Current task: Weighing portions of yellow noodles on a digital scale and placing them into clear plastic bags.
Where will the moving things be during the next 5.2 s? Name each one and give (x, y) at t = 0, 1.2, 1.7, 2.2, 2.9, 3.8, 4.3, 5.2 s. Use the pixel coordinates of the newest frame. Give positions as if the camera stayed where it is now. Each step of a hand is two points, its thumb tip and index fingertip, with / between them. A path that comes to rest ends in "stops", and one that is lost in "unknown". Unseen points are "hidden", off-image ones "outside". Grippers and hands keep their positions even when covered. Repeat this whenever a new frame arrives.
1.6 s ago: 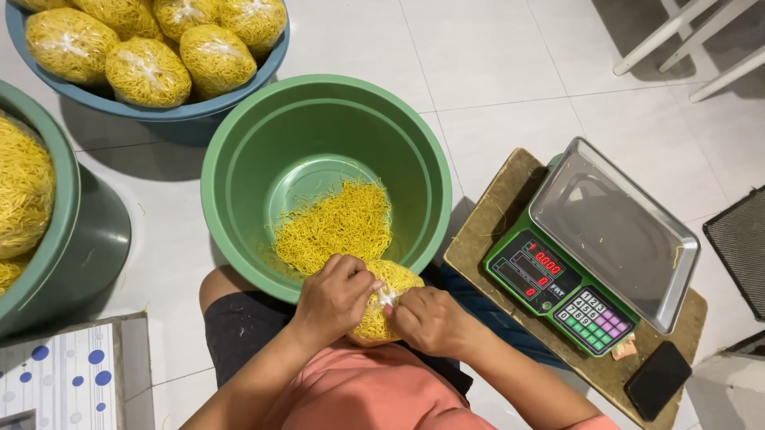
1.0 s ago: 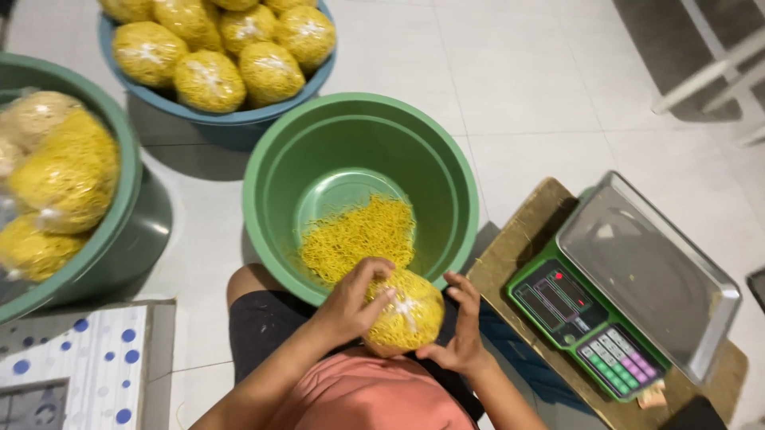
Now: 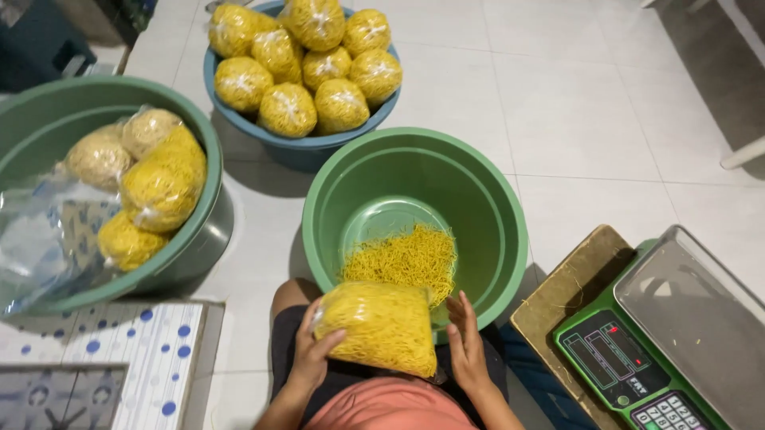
large tied bag of yellow noodles: (377, 328) (349, 55) hidden hidden (422, 121) stops
clear plastic bag: hidden hidden hidden hidden (455, 356) (437, 351) stops
left hand: (340, 337)/(330, 299) (292, 109)/(277, 68) (328, 168)/(338, 176) (395, 362)/(364, 335) (446, 374)/(433, 350) (421, 363)/(419, 357) (419, 366)/(418, 360) (419, 367)/(418, 364)
right hand: (446, 328)/(458, 294) (444, 330)/(444, 316) (485, 338)/(487, 327) (461, 363)/(474, 343) (447, 394)/(433, 390) (441, 364)/(437, 369) (450, 373)/(442, 375) (462, 372)/(453, 368)

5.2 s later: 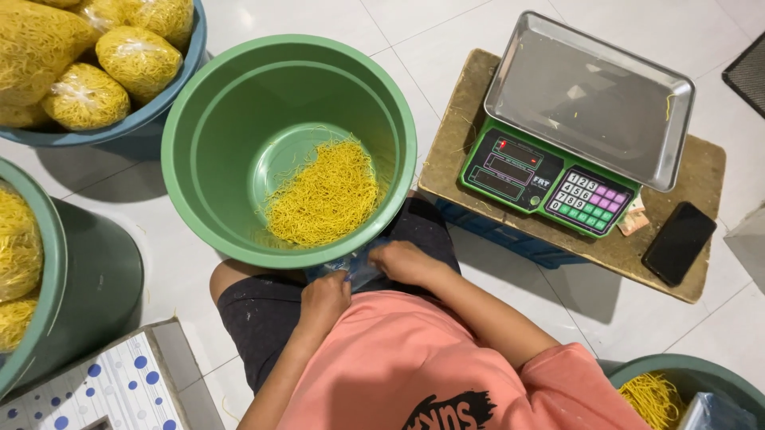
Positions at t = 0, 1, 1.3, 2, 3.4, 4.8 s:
clear plastic bag: (354, 266) (291, 208) (276, 207) (318, 276) (386, 216) (272, 199)
left hand: (343, 284)/(346, 281) (207, 295)/(213, 309) (250, 324)/(261, 287) (279, 281)/(282, 258) (437, 274)/(447, 265) (227, 194)/(231, 177)
right hand: (382, 266)/(374, 267) (417, 189)/(409, 181) (366, 227)/(366, 212) (353, 266)/(352, 259) (369, 165)/(359, 164) (282, 223)/(265, 213)

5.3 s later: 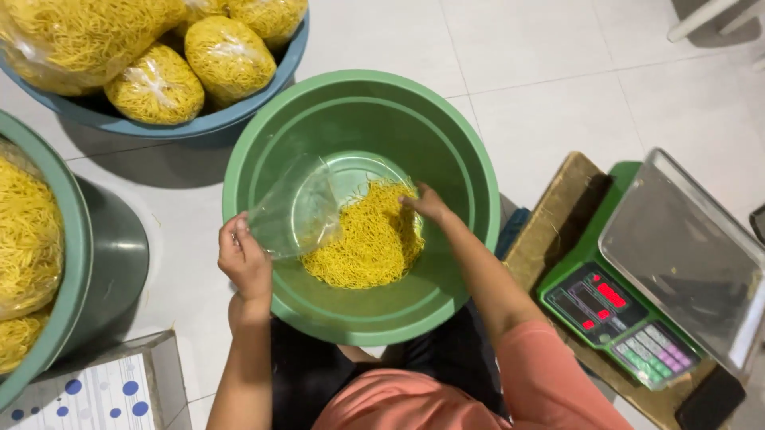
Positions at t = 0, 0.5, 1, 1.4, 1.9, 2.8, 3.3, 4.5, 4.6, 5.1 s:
clear plastic bag: (296, 213) (293, 207) (290, 209) (286, 209) (297, 216) (374, 208) (395, 215) (385, 164) (378, 170) (358, 194)
large clump of loose yellow noodles: (365, 239) (358, 243) (356, 241) (359, 247) (376, 266) (379, 275) (378, 276) (394, 268) (395, 271) (376, 265)
left hand: (240, 225)/(245, 217) (241, 227)/(247, 216) (241, 224)/(247, 213) (244, 225)/(248, 216) (254, 214)/(257, 205) (359, 199)/(369, 187) (385, 210)/(378, 206) (416, 247)/(426, 241) (397, 245)/(413, 237) (379, 233)/(381, 230)
right hand: (399, 200)/(415, 185) (352, 204)/(380, 195) (325, 276)/(311, 235) (328, 276)/(332, 251) (389, 265)/(375, 234) (408, 265)/(397, 251) (404, 263)/(393, 246) (415, 218)/(397, 216) (416, 219)/(396, 217) (407, 235)/(390, 230)

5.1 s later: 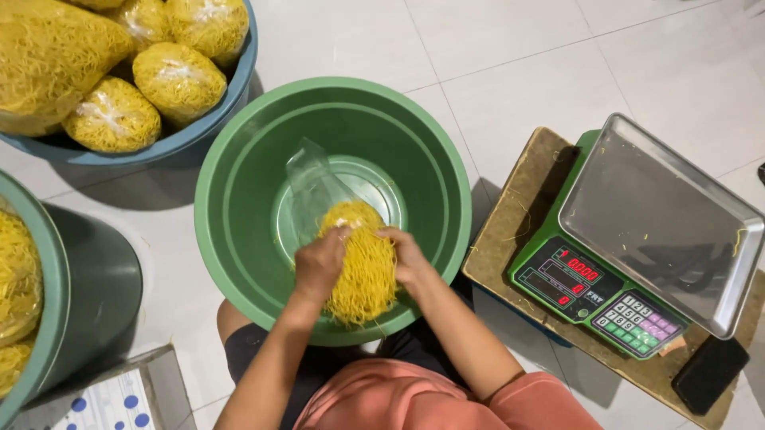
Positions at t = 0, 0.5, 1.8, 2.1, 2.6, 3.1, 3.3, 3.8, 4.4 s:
clear plastic bag: (325, 197) (324, 213) (342, 264) (339, 243) (343, 252) (345, 265) (327, 257) (253, 222) (248, 222)
large clump of loose yellow noodles: (359, 265) (363, 260) (350, 265) (344, 252) (343, 253) (337, 266) (322, 251) (254, 208) (246, 212)
left hand: (341, 236)/(343, 233) (346, 240)/(352, 234) (329, 239)/(331, 244) (309, 228)/(326, 235) (327, 228)/(335, 233) (318, 248)/(328, 245) (292, 225)/(304, 228) (187, 207)/(198, 201) (189, 201)/(200, 196)
right hand: (385, 231)/(369, 229) (378, 243)/(384, 240) (353, 298)/(361, 222) (348, 280)/(349, 234) (336, 267)/(344, 276) (347, 290)/(340, 273) (355, 263)/(326, 257) (386, 253)/(388, 242) (357, 288)/(383, 285)

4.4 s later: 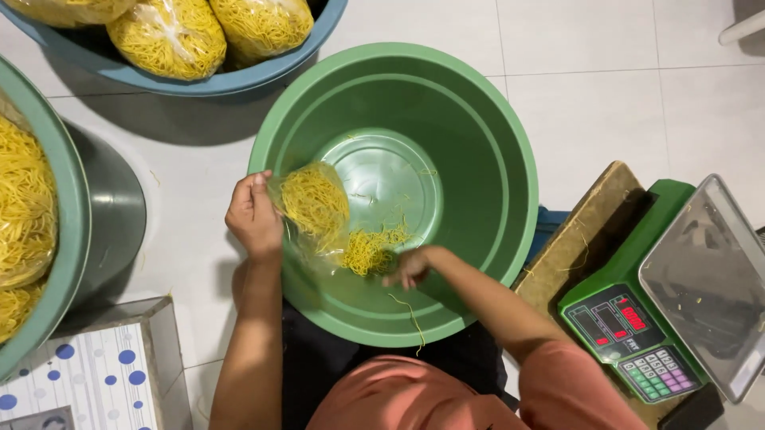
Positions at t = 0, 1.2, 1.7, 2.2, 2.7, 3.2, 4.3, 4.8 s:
clear plastic bag: (313, 211) (314, 218) (315, 218) (316, 215) (315, 204) (318, 197) stops
large clump of loose yellow noodles: (313, 201) (314, 207) (315, 207) (316, 205) (318, 191) (322, 183) stops
small handful of yellow noodles: (369, 250) (369, 250) (369, 250) (369, 250) (369, 250) (369, 249) (383, 236) (398, 226)
right hand: (384, 289)/(408, 291) (402, 318)/(405, 315) (412, 344)/(417, 341) (406, 299)/(400, 296) (430, 205)/(432, 173) (344, 230)/(341, 225) (359, 253)/(348, 236) (425, 189)/(413, 163)

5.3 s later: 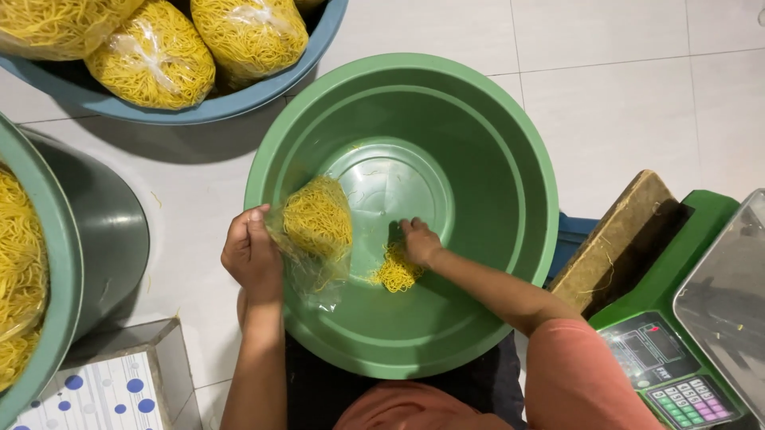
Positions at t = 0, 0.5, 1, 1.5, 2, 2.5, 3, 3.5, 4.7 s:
clear plastic bag: (313, 235) (313, 234) (312, 241) (365, 265) (389, 284) (392, 290) (405, 294) (404, 291) (399, 290)
large clump of loose yellow noodles: (317, 217) (315, 218) (315, 228) (358, 254) (387, 293) (372, 273) (401, 287) stops
small handful of yellow noodles: (397, 270) (379, 282) (414, 285) (465, 336) (466, 377) hidden hidden hidden hidden
left hand: (253, 214)/(265, 207) (252, 214)/(264, 205) (252, 214)/(263, 208) (348, 234)/(354, 230) (380, 250)/(386, 248) (393, 277)/(398, 274) (383, 266)/(391, 262) (383, 269)/(391, 265) (372, 267)/(374, 261)
right hand: (405, 250)/(403, 222) (377, 292)/(375, 273) (394, 268)/(410, 266) (435, 233)/(424, 244) (391, 262)/(395, 268) (376, 276)/(378, 257) (429, 284)/(447, 241) (440, 315)/(439, 277) (436, 287)/(434, 300)

